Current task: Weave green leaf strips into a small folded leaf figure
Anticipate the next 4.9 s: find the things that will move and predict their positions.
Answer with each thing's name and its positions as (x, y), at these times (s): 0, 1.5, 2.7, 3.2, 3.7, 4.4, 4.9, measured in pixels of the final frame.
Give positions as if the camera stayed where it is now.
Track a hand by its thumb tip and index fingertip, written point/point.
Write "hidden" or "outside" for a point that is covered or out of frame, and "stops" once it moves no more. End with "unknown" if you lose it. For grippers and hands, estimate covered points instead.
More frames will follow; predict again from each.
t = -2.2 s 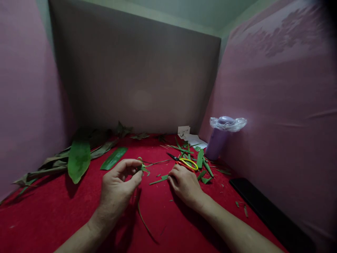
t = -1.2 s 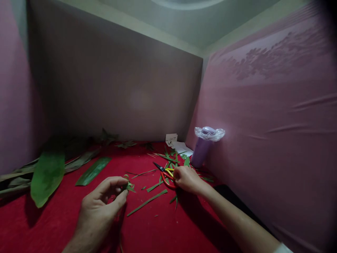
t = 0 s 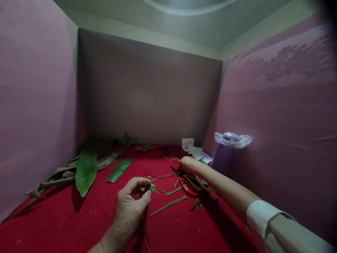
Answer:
woven green leaf figure: (152, 188) (158, 192) (167, 214) (168, 220) (169, 219) (162, 209) (166, 205)
thin wooden toothpick: hidden (172, 193) (175, 205) (177, 209) (179, 205) (180, 182) hidden
left hand: (150, 190)/(150, 185) (156, 198)/(157, 192) (165, 218)/(167, 206) (166, 222)/(169, 210) (168, 222)/(169, 210) (160, 207)/(161, 195) (166, 203)/(163, 194)
right hand: (181, 171)/(180, 167) (185, 195)/(183, 198) (181, 198)/(185, 204) (180, 202)/(184, 206) (185, 198)/(187, 202) (185, 182)/(184, 186) (174, 206)/(171, 207)

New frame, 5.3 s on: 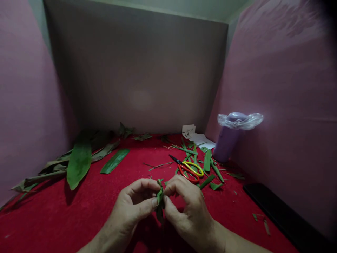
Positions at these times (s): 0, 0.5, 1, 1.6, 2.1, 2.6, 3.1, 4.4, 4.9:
woven green leaf figure: (160, 198) (158, 197) (160, 197) (161, 199) (160, 203) (160, 204) (158, 206) (158, 199) (157, 199)
left hand: (161, 200)/(158, 189) (158, 197)/(155, 186) (160, 199)/(156, 186) (161, 198)/(162, 188) (160, 197)/(157, 195) (160, 199)/(159, 198) (158, 200)/(155, 200) (163, 206)/(158, 196) (162, 204)/(160, 197)
right hand: (167, 197)/(168, 203) (167, 199)/(167, 204) (168, 198)/(169, 206) (169, 199)/(171, 205) (169, 205)/(170, 208) (168, 200)/(171, 206) (169, 206)/(163, 205) (165, 195)/(165, 203) (166, 194)/(165, 202)

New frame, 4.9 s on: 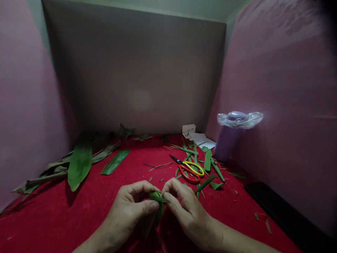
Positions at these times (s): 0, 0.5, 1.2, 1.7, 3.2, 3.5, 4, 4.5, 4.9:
left hand: (163, 204)/(160, 197) (161, 201)/(154, 199) (157, 198)/(154, 195) (160, 199)/(155, 195) (160, 202)/(156, 198) (159, 200)/(153, 194) (159, 191)/(156, 201) (161, 193)/(157, 202) (162, 197)/(156, 201)
right hand: (167, 194)/(166, 202) (166, 195)/(166, 203) (165, 194)/(159, 194) (169, 199)/(163, 202) (166, 200)/(163, 206) (169, 201)/(169, 210) (168, 200)/(171, 208) stops

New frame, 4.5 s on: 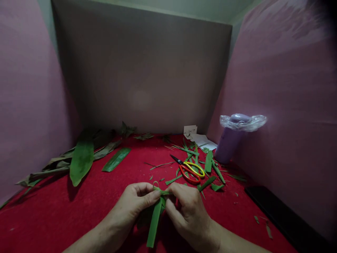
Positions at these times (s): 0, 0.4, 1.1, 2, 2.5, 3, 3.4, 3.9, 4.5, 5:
woven green leaf figure: (161, 197) (160, 198) (161, 197) (162, 205) (159, 204) (160, 200) (160, 196) (156, 192) (158, 193) (160, 195)
left hand: (162, 192)/(158, 201) (163, 195)/(157, 199) (165, 196)/(157, 200) (153, 204)/(167, 206) (164, 205)/(169, 204) (164, 203)/(159, 202) (164, 202)/(162, 194) (158, 193)/(156, 193) (160, 194)/(159, 186) (163, 198)/(161, 196)
right hand: (170, 199)/(173, 208) (169, 198)/(173, 208) (169, 197)/(169, 206) (175, 207)/(166, 203) (173, 207)/(165, 204) (171, 203)/(166, 205) (172, 198)/(170, 206) (168, 200)/(162, 197) (170, 199)/(167, 205) (171, 197)/(168, 204)

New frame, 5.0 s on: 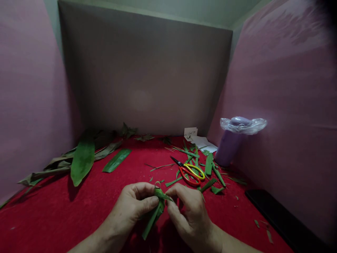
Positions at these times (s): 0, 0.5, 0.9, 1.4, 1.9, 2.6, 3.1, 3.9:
left hand: (163, 200)/(161, 197) (164, 199)/(160, 202) (164, 203)/(163, 206) (161, 198)/(159, 203) (161, 199)/(160, 203) (163, 202)/(163, 205) (161, 199)/(160, 198) (161, 198)/(158, 195)
right hand: (171, 199)/(168, 205) (172, 195)/(166, 200) (172, 197)/(165, 198) (176, 195)/(168, 194) (174, 202)/(165, 199) (173, 198)/(169, 201) (172, 195)/(169, 200) (173, 203)/(164, 202)

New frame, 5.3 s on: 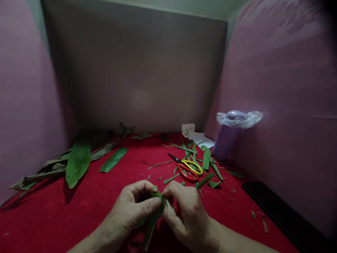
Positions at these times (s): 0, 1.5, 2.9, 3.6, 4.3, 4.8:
left hand: (162, 200)/(156, 198) (159, 202)/(153, 196) (159, 194)/(156, 196) (158, 201)/(156, 201) (158, 201)/(157, 199) (159, 201)/(156, 206)
right hand: (166, 203)/(163, 205) (167, 202)/(164, 205) (168, 200)/(165, 204) (169, 205)/(162, 206) (167, 200)/(159, 198) (172, 193)/(165, 188)

